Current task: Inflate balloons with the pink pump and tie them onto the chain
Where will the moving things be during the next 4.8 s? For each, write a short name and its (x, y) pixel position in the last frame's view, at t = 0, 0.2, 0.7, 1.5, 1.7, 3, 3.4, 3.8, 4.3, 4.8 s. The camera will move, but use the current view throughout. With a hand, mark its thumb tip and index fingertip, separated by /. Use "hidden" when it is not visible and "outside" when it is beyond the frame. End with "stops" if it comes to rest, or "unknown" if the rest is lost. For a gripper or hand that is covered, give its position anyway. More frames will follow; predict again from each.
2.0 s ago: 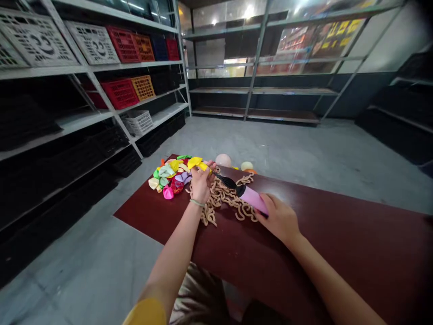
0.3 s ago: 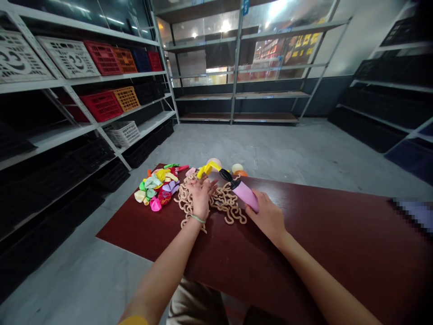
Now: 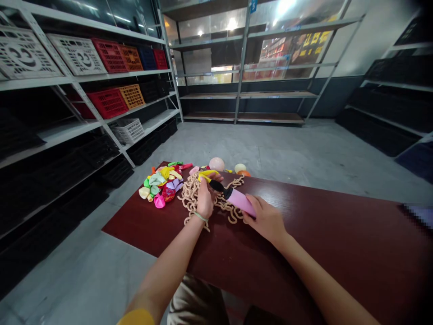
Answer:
yellow balloon: (207, 175) (202, 177) (177, 162) (168, 130) (182, 144) (174, 122) (196, 153) (181, 148) (159, 140) (189, 155)
left hand: (205, 175)/(214, 175) (203, 176)/(211, 178) (190, 152)/(194, 158) (195, 141)/(193, 148) (205, 148)/(206, 155) (203, 143)/(202, 149) (218, 159)/(218, 166) (210, 157)/(207, 164) (189, 152)/(186, 158) (209, 162)/(207, 169)

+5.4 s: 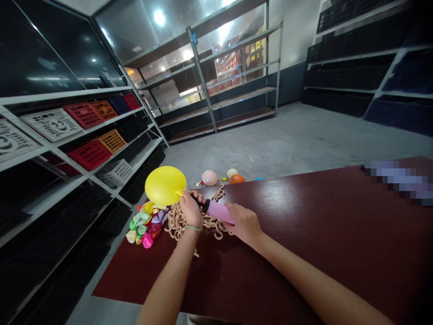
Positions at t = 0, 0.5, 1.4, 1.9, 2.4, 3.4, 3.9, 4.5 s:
yellow balloon: (166, 185) (141, 175) (160, 189) (151, 199) (118, 193) (148, 196) (127, 176) (128, 175)
left hand: (190, 187)/(192, 195) (176, 179)/(176, 186) (188, 188)/(191, 194) (184, 192)/(187, 199) (157, 181)/(159, 187) (191, 189)/(196, 194) (163, 179)/(165, 184) (163, 175)/(164, 181)
right hand: (226, 219)/(225, 207) (225, 218)/(225, 206) (228, 217)/(228, 204) (230, 215)/(229, 204) (227, 217)/(225, 204) (231, 213)/(232, 200) (226, 215)/(227, 203) (225, 216)/(226, 202)

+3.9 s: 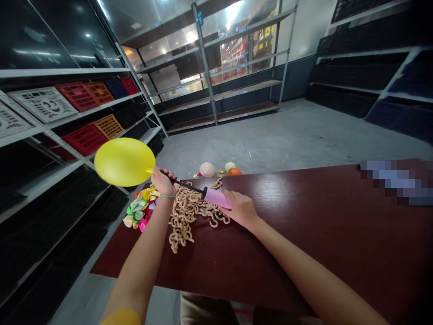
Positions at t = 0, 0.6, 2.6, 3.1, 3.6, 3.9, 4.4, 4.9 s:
pink hand pump with black nozzle: (213, 197) (212, 196) (222, 192) (215, 197) (225, 192) (222, 190) (221, 195) (223, 194)
yellow balloon: (124, 162) (126, 161) (133, 200) (139, 201) (132, 210) (129, 223) (136, 213) (132, 220)
left hand: (161, 167)/(163, 172) (162, 163)/(163, 169) (175, 182)/(180, 187) (183, 187)/(190, 191) (178, 189)/(185, 192) (181, 186)/(188, 190) (188, 187)/(195, 192) (181, 187)/(188, 191)
right hand: (222, 205)/(224, 194) (221, 205)/(223, 193) (237, 196)/(232, 185) (229, 202)/(225, 189) (240, 193)/(237, 183) (238, 193)/(234, 181) (234, 198)/(230, 187) (237, 196)/(235, 186)

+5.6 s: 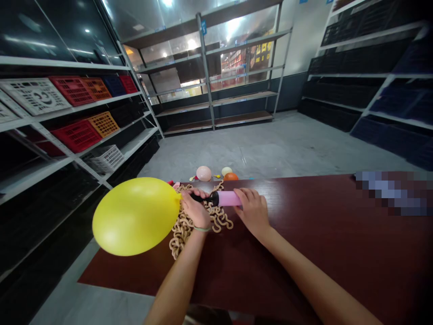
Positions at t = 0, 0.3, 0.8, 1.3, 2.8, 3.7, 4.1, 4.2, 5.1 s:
yellow balloon: (136, 216) (132, 212) (163, 169) (107, 181) (180, 166) (215, 166) (220, 166) (224, 170) (222, 171)
left hand: (185, 189)/(191, 192) (189, 179)/(195, 185) (196, 176)/(203, 181) (161, 177)/(169, 180) (198, 196)/(197, 205) (195, 193)/(200, 203) (202, 197)/(205, 201) (203, 197)/(205, 201) (206, 200)/(207, 203)
right hand: (239, 201)/(237, 190) (240, 203)/(239, 191) (234, 208)/(236, 196) (233, 209)/(234, 196) (232, 201)/(222, 194) (206, 189)/(198, 191) (214, 196)/(201, 195) (221, 204)/(210, 204) (247, 214)/(244, 212)

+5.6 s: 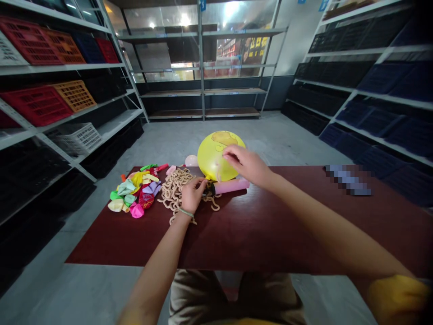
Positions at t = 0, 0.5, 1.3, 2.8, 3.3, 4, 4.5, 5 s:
yellow balloon: (221, 155) (219, 154) (205, 150) (193, 152) (200, 153) (199, 154) (203, 153) (205, 152)
beige plastic chain hook: (224, 164) (203, 174) (200, 177) (204, 173) (204, 179) (203, 183) (197, 179) (197, 182)
left hand: (207, 180)/(208, 182) (202, 178)/(202, 179) (196, 174)/(197, 178) (200, 177)/(202, 176) (206, 182)/(206, 184) (205, 180)/(208, 184) (198, 174)/(202, 181) (201, 175)/(200, 178)
right hand: (226, 158)/(224, 159) (204, 166)/(205, 169) (205, 182)/(205, 178) (210, 169)/(210, 174) (206, 173)/(210, 177) (208, 173)/(208, 175) stops

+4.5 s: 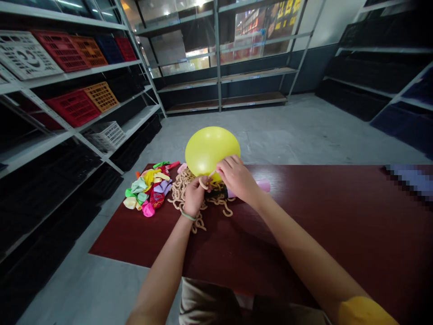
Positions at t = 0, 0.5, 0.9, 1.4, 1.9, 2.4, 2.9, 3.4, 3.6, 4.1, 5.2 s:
yellow balloon: (212, 152) (215, 151) (214, 152) (209, 151) (200, 150) (197, 150) (202, 151) (207, 151) (208, 151) (209, 151) (249, 139)
beige plastic chain hook: (206, 181) (206, 185) (209, 188) (205, 187) (204, 187) (205, 189) (206, 189) (202, 184) (203, 184) (203, 185) (215, 155)
left hand: (207, 176)/(212, 183) (210, 178)/(210, 179) (217, 185)/(213, 183) (209, 181)/(205, 181) (205, 183)/(202, 182) (207, 185)/(205, 182) (210, 186)/(207, 183) (205, 179)/(205, 179) (207, 180)/(206, 180) (205, 178)/(205, 180) (216, 148)/(215, 152)
right hand: (220, 170)/(218, 173) (219, 174)/(218, 175) (215, 177)/(214, 178) (214, 180)/(214, 180) (212, 178)/(211, 180) (211, 180)/(210, 183) (214, 181)/(216, 183) (218, 177)/(216, 175) (215, 178)/(214, 175) (220, 174)/(219, 177) (243, 195)/(239, 183)

